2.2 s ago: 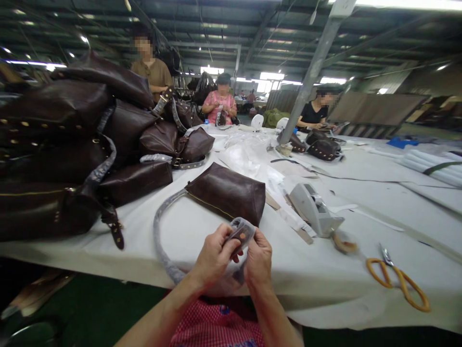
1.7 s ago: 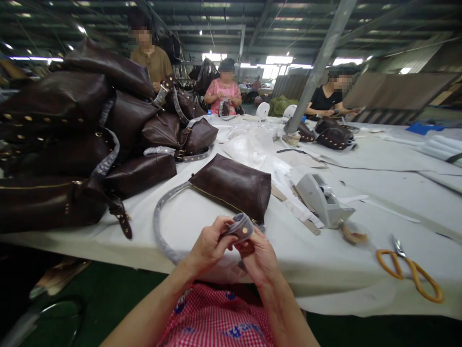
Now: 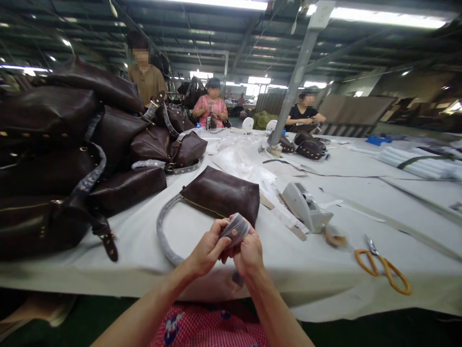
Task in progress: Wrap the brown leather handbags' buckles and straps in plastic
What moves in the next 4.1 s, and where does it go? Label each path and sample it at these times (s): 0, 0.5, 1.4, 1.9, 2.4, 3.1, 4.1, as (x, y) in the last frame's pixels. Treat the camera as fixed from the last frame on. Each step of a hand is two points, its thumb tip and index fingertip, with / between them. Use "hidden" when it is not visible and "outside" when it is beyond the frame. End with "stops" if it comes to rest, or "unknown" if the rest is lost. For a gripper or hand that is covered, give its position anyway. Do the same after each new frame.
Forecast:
left hand: (231, 236)/(234, 228) (239, 232)/(236, 237) (241, 236)/(240, 236) (244, 232)/(246, 225) (241, 225)/(239, 229) (230, 218)/(231, 220) (218, 212)/(220, 215)
right hand: (233, 229)/(231, 219) (241, 229)/(246, 202) (237, 221)/(239, 212) (245, 217)/(247, 210) (240, 219)/(230, 213) (230, 214)/(222, 208) (220, 206)/(222, 202)

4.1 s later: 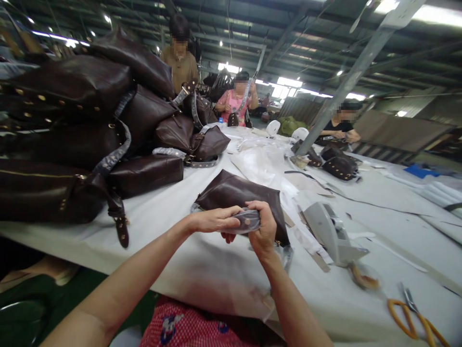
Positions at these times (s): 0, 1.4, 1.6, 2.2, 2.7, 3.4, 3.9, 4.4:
brown leather handbag with plastic-wrapped strap: (242, 197) (256, 212) (260, 213) (259, 215) (259, 217) (265, 217) (277, 201) (256, 199)
left hand: (245, 223)/(243, 225) (252, 258)/(246, 263) (257, 263)/(251, 269) (260, 256)/(255, 259) (262, 266)/(260, 269) (272, 272)/(267, 264) (280, 238)/(271, 230) (259, 201)/(255, 199)
right hand: (244, 215)/(247, 210) (321, 253)/(315, 256) (304, 261)/(312, 270) (286, 269)/(286, 275) (272, 266)/(265, 263) (273, 258)/(267, 261) (282, 235)/(275, 235) (309, 247)/(302, 246)

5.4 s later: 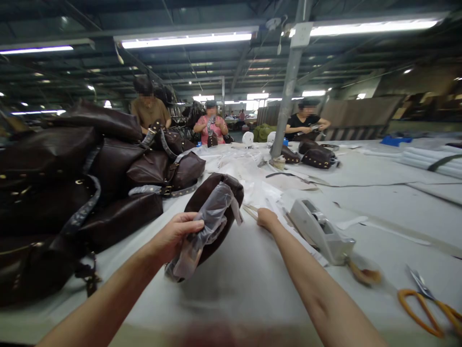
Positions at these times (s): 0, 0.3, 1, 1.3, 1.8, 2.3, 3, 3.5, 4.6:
brown leather handbag with plastic-wrapped strap: (208, 222) (200, 224) (194, 225) (197, 228) (199, 231) (206, 223) (233, 251) (238, 255) (239, 254)
tan and white paper strip: (252, 211) (259, 217) (285, 241) (278, 265) (244, 255) (226, 251) (259, 291) (265, 323) (259, 317)
left hand: (208, 226)/(209, 226) (200, 223)/(202, 223) (193, 227)/(192, 227) (201, 226)/(199, 227) (209, 236)/(209, 234) (219, 237)/(219, 236) (260, 305)/(257, 307) (260, 323)/(263, 318) (254, 317)/(257, 271)

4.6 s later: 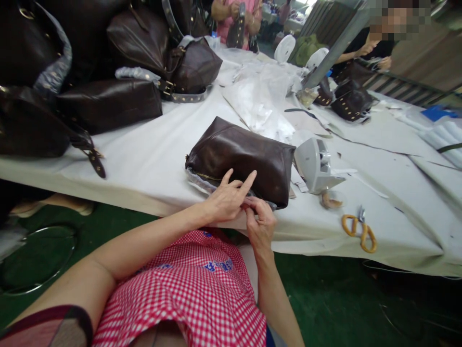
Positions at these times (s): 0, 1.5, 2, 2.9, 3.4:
tan and white paper strip: (246, 203) (247, 201) (246, 206) (245, 198) (250, 191)
left hand: (241, 203)/(256, 176) (242, 201)/(245, 200) (241, 201)/(246, 201) (246, 201)/(244, 198) (245, 196)/(244, 196)

